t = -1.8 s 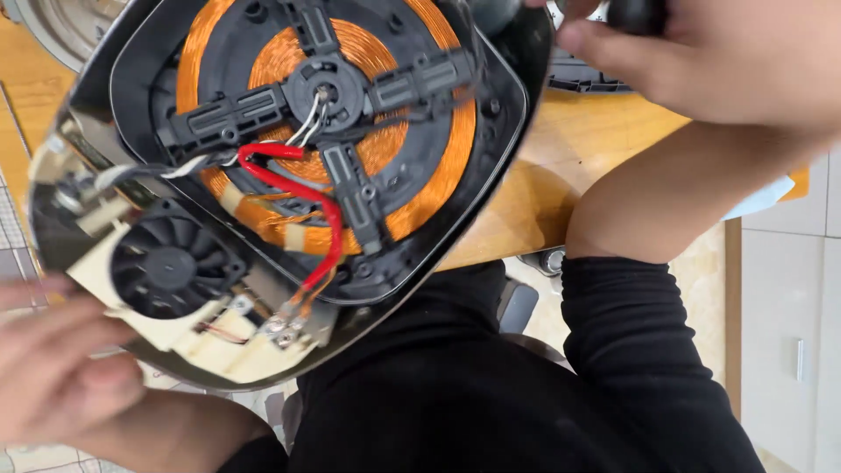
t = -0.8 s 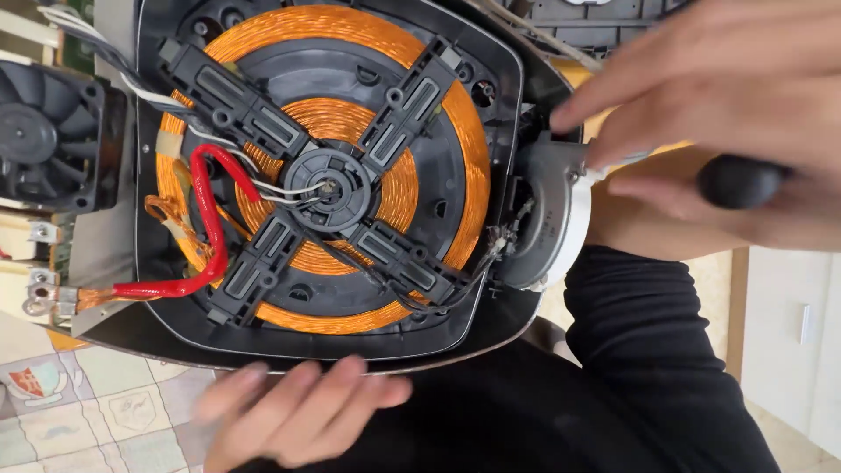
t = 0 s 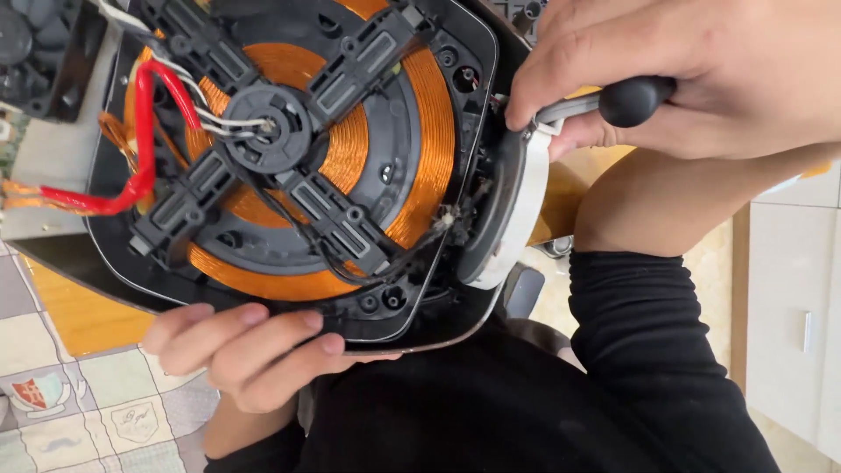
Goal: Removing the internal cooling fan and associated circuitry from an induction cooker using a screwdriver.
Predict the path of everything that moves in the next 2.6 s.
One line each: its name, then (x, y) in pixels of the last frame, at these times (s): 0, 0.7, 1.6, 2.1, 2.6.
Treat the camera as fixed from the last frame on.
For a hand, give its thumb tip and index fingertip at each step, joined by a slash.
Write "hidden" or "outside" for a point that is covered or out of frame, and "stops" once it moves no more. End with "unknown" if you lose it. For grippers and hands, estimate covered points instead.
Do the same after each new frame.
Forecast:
open induction cooker body with copper coil: (263, 129) (327, 144) (322, 137) (327, 129) (332, 132)
black-handled screwdriver: (626, 101) (761, 79) outside outside (739, 227)
round gray power cord reel: (510, 204) (565, 176) (624, 205) (628, 193) (628, 193)
left hand: (373, 366)/(326, 340) (376, 336)/(398, 325) (351, 330)/(376, 317) (448, 265)/(402, 243) (549, 293)/(494, 166)
right hand: (551, 143)/(519, 120) (635, 138)/(588, 107) (720, 273)/(690, 206) outside/(791, 154) (762, 134)/(712, 146)

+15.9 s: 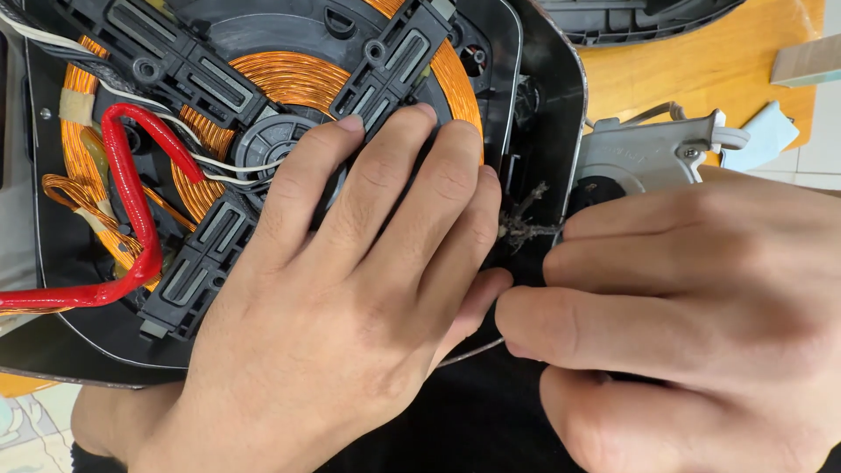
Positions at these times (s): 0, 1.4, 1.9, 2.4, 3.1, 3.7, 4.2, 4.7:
black-handled screwdriver: hidden hidden hidden hidden (636, 364) (640, 372) (643, 378) (656, 384)

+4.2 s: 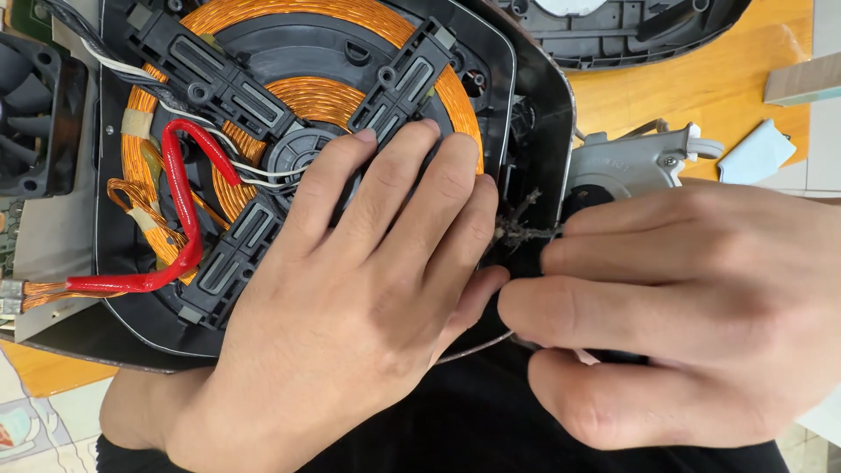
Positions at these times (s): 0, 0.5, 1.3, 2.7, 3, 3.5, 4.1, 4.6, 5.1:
black-handled screwdriver: (618, 356) (629, 362) (622, 352) (622, 365) (627, 367) (629, 370) (633, 374) (628, 348) (620, 363)
right hand: (545, 368)/(558, 359) (553, 371)/(572, 367) (542, 367)/(566, 358) (551, 379)/(569, 363) (559, 387)/(577, 366) (522, 370)/(536, 357) (530, 385)/(542, 372) (538, 374)/(547, 358) (549, 387)/(559, 368)

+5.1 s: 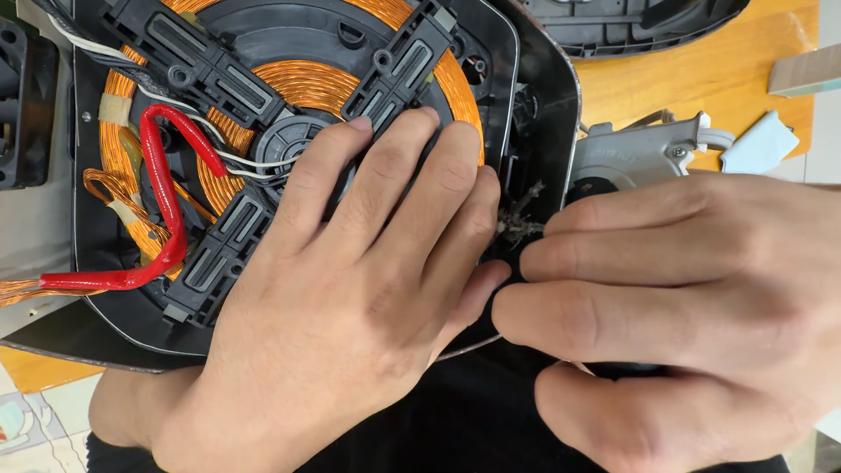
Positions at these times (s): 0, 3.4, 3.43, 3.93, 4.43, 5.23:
open induction cooker body with copper coil: (280, 152) (266, 153) (266, 153) (267, 155) (267, 171) (287, 148)
black-handled screwdriver: (626, 369) hidden hidden hidden (803, 228) hidden
left hand: (506, 248)/(468, 177) (494, 243)/(456, 184) (493, 242)/(456, 186) (487, 251)/(455, 181) (278, 361)/(232, 351) (229, 350)/(172, 324)

